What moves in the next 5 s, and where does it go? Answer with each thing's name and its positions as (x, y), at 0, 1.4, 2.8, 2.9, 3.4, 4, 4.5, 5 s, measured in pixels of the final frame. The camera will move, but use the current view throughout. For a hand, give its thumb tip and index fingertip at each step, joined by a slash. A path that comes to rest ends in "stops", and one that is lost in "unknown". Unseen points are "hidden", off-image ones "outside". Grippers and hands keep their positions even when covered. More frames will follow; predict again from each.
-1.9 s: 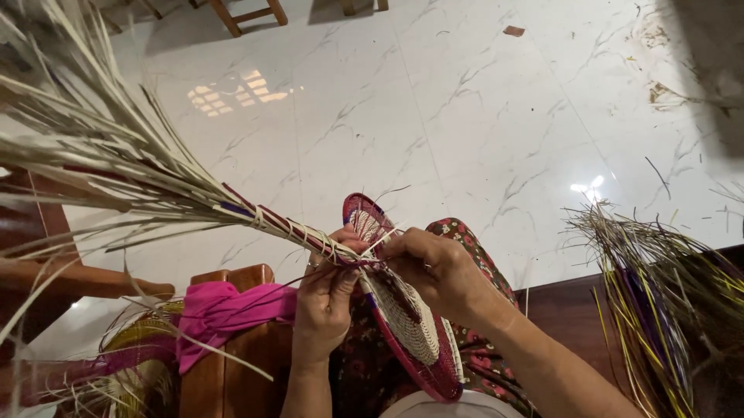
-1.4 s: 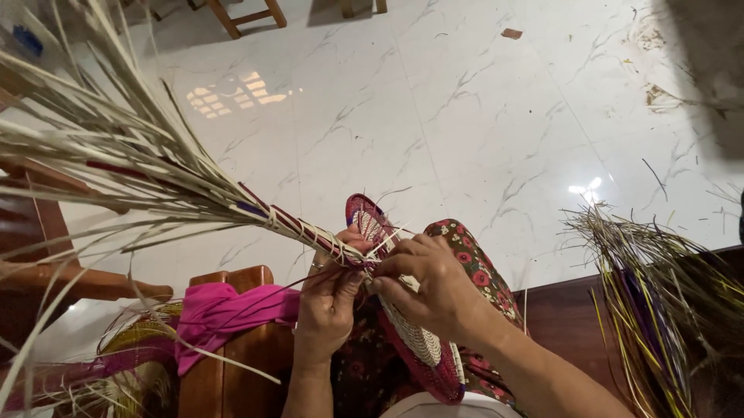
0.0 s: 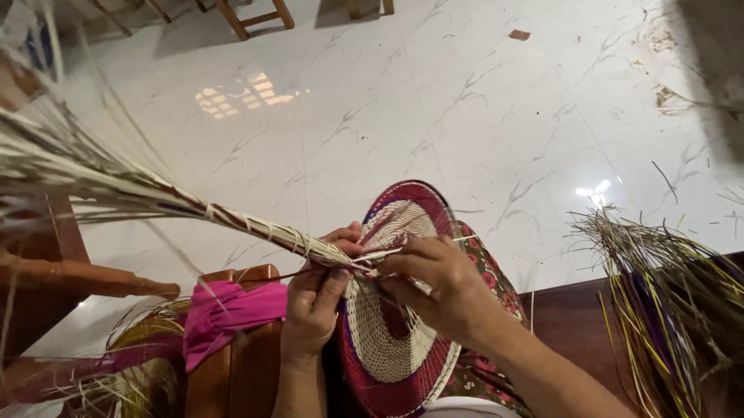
round woven fan with straw bundle handle: (337, 257) (339, 250) (351, 274) (352, 273) (355, 270) (362, 268) (361, 275) (362, 274)
left hand: (346, 269)/(362, 252) (344, 276)/(349, 256) (367, 291)/(378, 270) (369, 289)/(378, 267) (368, 284)/(376, 268) (373, 289)/(371, 268) (375, 300)/(377, 283) (367, 290)/(380, 261)
right hand: (388, 285)/(382, 272) (374, 277)/(374, 257) (399, 293)/(394, 274) (401, 291)/(399, 273) (393, 280)/(401, 272) (393, 280)/(396, 276) (386, 300)/(366, 308) (396, 280)/(405, 287)

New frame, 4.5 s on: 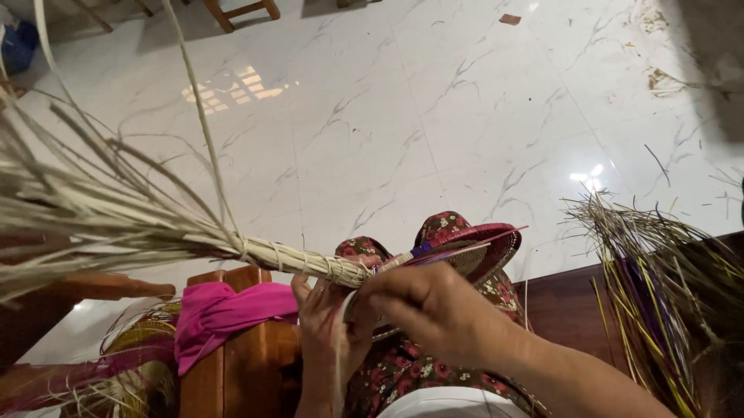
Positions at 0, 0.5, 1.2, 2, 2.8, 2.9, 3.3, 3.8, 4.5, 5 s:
round woven fan with straw bundle handle: (349, 274) (350, 274) (353, 277) (363, 249) (366, 246) (364, 248) (365, 250) (372, 235) stops
left hand: (366, 298)/(367, 281) (356, 289)/(368, 260) (366, 294)/(379, 283) (370, 277)/(375, 249) (380, 271)/(383, 262) (374, 276)/(376, 253) (371, 272)/(373, 284) (378, 257)/(377, 260) (381, 261)/(380, 258) (374, 266)/(372, 261)
right hand: (373, 301)/(353, 310) (384, 279)/(394, 286) (385, 271)/(381, 272) (392, 275)/(402, 271) (406, 287)/(408, 279) (404, 276)/(393, 261) (403, 271)/(401, 266) (394, 263)/(399, 253) (407, 311)/(390, 277) (398, 265)/(401, 252)

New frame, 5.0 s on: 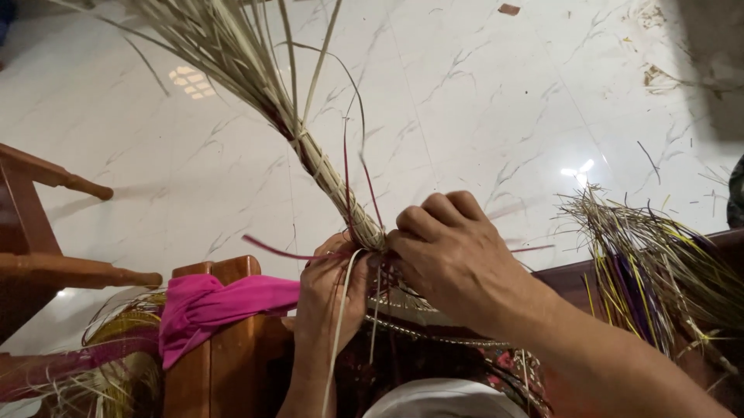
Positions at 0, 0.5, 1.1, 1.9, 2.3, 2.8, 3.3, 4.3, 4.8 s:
round woven fan with straw bundle handle: (369, 233) (368, 231) (372, 228) (373, 230) (370, 235) (365, 235) (365, 233) (351, 247) (368, 238)
left hand: (368, 261)/(366, 256) (371, 258)/(373, 249) (374, 253)/(373, 243) (380, 255)/(384, 248) (385, 258)/(381, 259) (375, 262)/(380, 257) (375, 258)/(377, 261) (372, 263)/(383, 248) (382, 255)/(397, 241)
right hand: (394, 262)/(397, 248) (406, 258)/(408, 255) (409, 257)/(421, 263) (413, 248)/(411, 246) (394, 317)/(396, 315) (404, 282)/(379, 276) (391, 276)/(381, 259) (408, 250)/(401, 246) (412, 267)/(405, 259)

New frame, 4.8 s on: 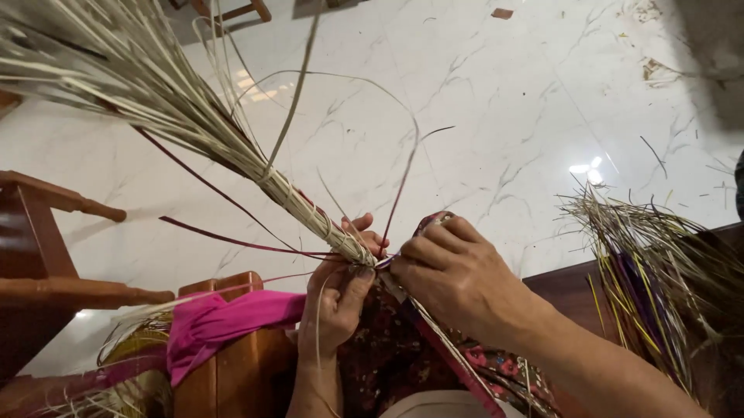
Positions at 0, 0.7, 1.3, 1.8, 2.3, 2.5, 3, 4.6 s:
right hand: (399, 277)/(392, 270) (402, 313)/(405, 312) (408, 279)/(396, 264) (417, 270)/(409, 258) (411, 291)/(399, 272) (409, 277)/(410, 267) (415, 282)/(405, 273) (388, 277)/(381, 249)

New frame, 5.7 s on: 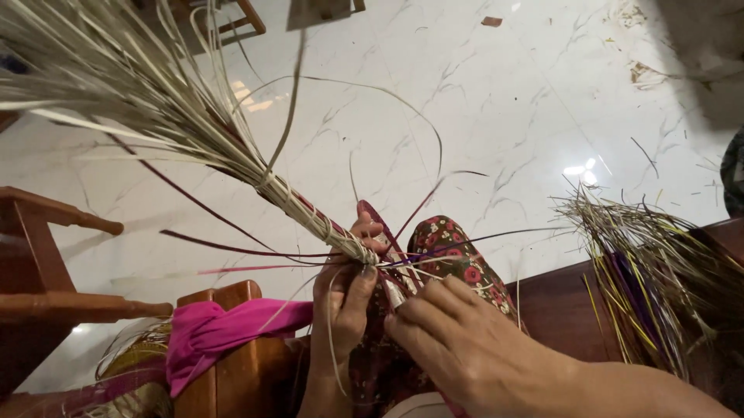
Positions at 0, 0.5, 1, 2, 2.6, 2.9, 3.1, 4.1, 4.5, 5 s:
left hand: (373, 268)/(386, 251) (374, 268)/(374, 232) (367, 259)/(382, 246) (371, 269)/(384, 252) (372, 271)/(386, 257) (369, 271)/(382, 257) (373, 274)/(388, 256) (373, 263)/(390, 250) stops
right hand: (404, 361)/(391, 322) (383, 282)/(361, 270) (395, 295)/(384, 265) (401, 285)/(386, 273) (396, 305)/(425, 314) (414, 271)/(409, 277) (412, 264)/(413, 256) (394, 278)/(384, 261) (418, 292)/(396, 267) (399, 284)/(388, 271)

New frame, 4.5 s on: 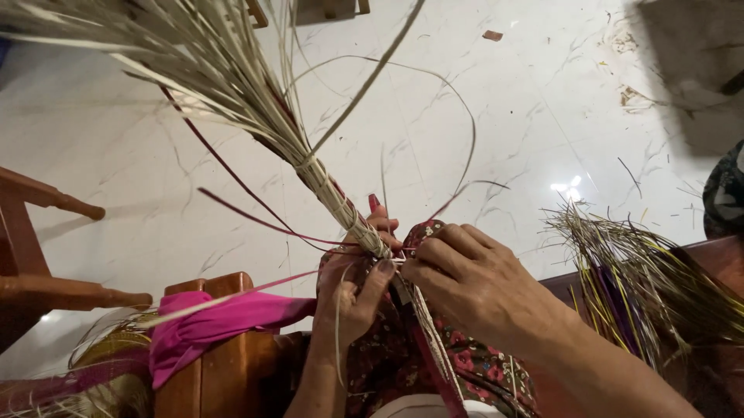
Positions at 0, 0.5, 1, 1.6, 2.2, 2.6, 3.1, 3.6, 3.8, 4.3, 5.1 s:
round woven fan with straw bundle handle: (372, 242) (374, 244) (369, 241) (353, 228) (345, 235) (341, 232) (351, 237) (361, 237) (363, 238) (362, 241) (368, 244)
left hand: (390, 260)/(402, 248) (389, 263)/(400, 245) (385, 262)/(397, 245) (379, 269)/(376, 254) (361, 252)/(372, 217) (361, 254)/(374, 256) (362, 255)/(380, 236) (375, 256)/(394, 242) (376, 257)/(393, 241) (375, 258)/(390, 240) (381, 263)/(395, 249)
right hand: (423, 292)/(404, 266) (410, 282)/(401, 268) (435, 278)/(419, 268) (383, 248)/(365, 227) (368, 263)/(359, 229) (370, 246)/(367, 245) (391, 287)/(386, 266) (415, 269)/(402, 263) (394, 288)/(408, 286) (402, 277)/(398, 267) (416, 287)/(404, 288)

